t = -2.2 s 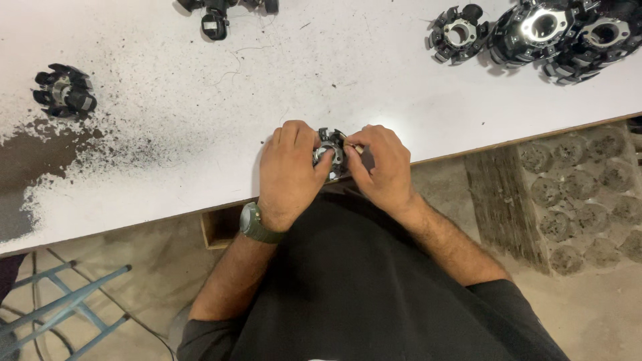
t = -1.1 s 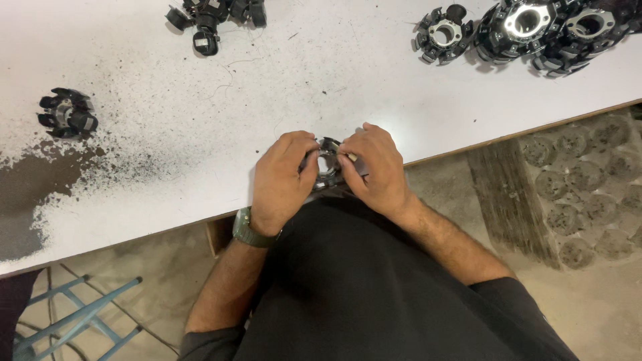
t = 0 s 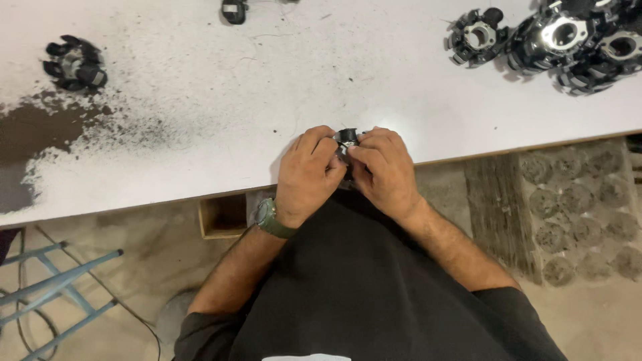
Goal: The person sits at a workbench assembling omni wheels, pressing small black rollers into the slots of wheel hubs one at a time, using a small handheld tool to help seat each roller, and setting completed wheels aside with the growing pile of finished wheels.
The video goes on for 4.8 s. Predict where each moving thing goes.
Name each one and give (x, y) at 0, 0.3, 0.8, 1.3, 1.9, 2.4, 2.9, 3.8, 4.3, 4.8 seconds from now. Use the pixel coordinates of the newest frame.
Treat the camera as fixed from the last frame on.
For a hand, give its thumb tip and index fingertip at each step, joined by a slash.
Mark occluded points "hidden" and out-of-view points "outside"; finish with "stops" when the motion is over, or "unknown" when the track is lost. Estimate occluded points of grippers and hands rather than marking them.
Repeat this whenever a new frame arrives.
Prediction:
black wheel hub with silver center: (344, 150) (418, 79) (436, 63) stops
black wheel hub with silver center: (74, 65) (74, 65) (205, 106) (343, 156) (342, 158) (341, 157) (344, 155) (338, 155) (342, 157) (346, 159)
small blade tool with pale handle: (351, 146) (409, 122) (393, 130) (376, 148) (370, 156) (365, 166) (367, 163) (372, 152) (371, 150) (368, 160)
left hand: (335, 156)/(334, 143) (177, 73)/(97, 30) (234, 139)/(194, 73) (355, 176)/(329, 145) (344, 163)/(335, 147) (340, 160)/(339, 150) (341, 155)/(336, 150) (328, 144)/(328, 135) (331, 152)/(330, 145) (333, 143)/(331, 135)
right hand: (355, 153)/(356, 146) (401, 124)/(406, 115) (394, 137)/(401, 128) (373, 151)/(381, 142) (362, 157)/(370, 148) (359, 167)/(362, 157) (361, 164)/(365, 155) (364, 151)/(369, 143) (361, 149)/(365, 140) (358, 159)/(364, 150)

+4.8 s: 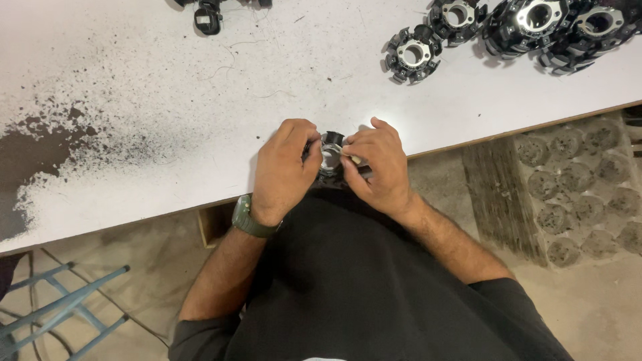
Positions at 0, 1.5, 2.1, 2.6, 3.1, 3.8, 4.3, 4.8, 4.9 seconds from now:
black wheel hub with silver center: (330, 158) (396, 86) (459, 6) hidden hidden hidden hidden hidden hidden
small blade tool with pale handle: (353, 157) (470, 106) (483, 118) (536, 99) (447, 81) (306, 167) (316, 163) (381, 132) (384, 133)
pile of black and silver wheel hubs: (564, 25) (564, 25) (564, 25) outside (544, 3) stops
bunch of small black rollers: hidden hidden hidden outside outside (91, 85) (183, 82) (297, 94) (296, 100)
left hand: (317, 144)/(314, 136) (414, 114)/(413, 52) (450, 65)/outside (513, 68)/outside (306, 217)/(295, 168) unknown
right hand: (344, 157)/(347, 148) (466, 109)/(478, 104) (480, 125)/(492, 121) (541, 99)/(543, 96) (447, 88)/(455, 81) (311, 169)/(310, 163) (320, 166)/(318, 157) (381, 140)/(389, 132) (384, 142)/(395, 131)

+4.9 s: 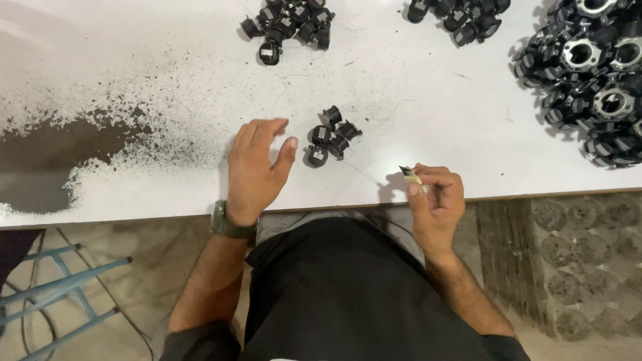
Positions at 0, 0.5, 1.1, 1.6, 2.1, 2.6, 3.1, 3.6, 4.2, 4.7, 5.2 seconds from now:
small blade tool with pale handle: (412, 178) (374, 183) (372, 179) (372, 210) (371, 214) (366, 211) (385, 194) (374, 181) (371, 181) (371, 216) (420, 169)
small black roller: (316, 155) (333, 177) (357, 189) (359, 188) (361, 191) (357, 190) (358, 189) (359, 193) (358, 196) (362, 197) (418, 140)
left hand: (308, 146)/(295, 123) (340, 186)/(329, 165) (345, 199)/(349, 191) (347, 201)/(346, 194) (351, 201)/(351, 199) (347, 201)/(347, 195) (342, 196)/(343, 183) (344, 200)/(345, 197) (343, 198)/(340, 194) (352, 203)/(346, 201) (344, 168)/(326, 144)
right hand: (411, 185)/(423, 177) (373, 205)/(368, 190) (356, 204)/(364, 182) (365, 211)/(371, 204) (365, 212)/(367, 205) (362, 214)/(365, 213) (374, 206)/(373, 196) (358, 205)/(367, 188) (359, 207)/(366, 189) (367, 216)/(370, 210) (414, 178)/(420, 173)

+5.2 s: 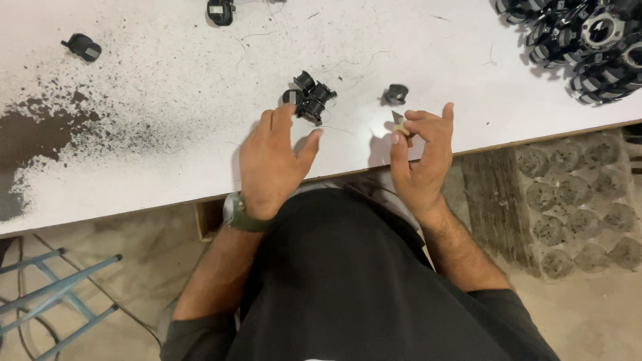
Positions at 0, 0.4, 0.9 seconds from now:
small blade tool with pale handle: (400, 126) (375, 144) (357, 137)
small black roller: (395, 95) (431, 62) (431, 62)
small black roller: (311, 109) (318, 133) (337, 153)
left hand: (319, 134)/(296, 109) (323, 145)/(316, 127) (334, 191)/(333, 171)
right hand: (394, 137)/(400, 131) (375, 160)/(364, 155) (339, 172)/(348, 147)

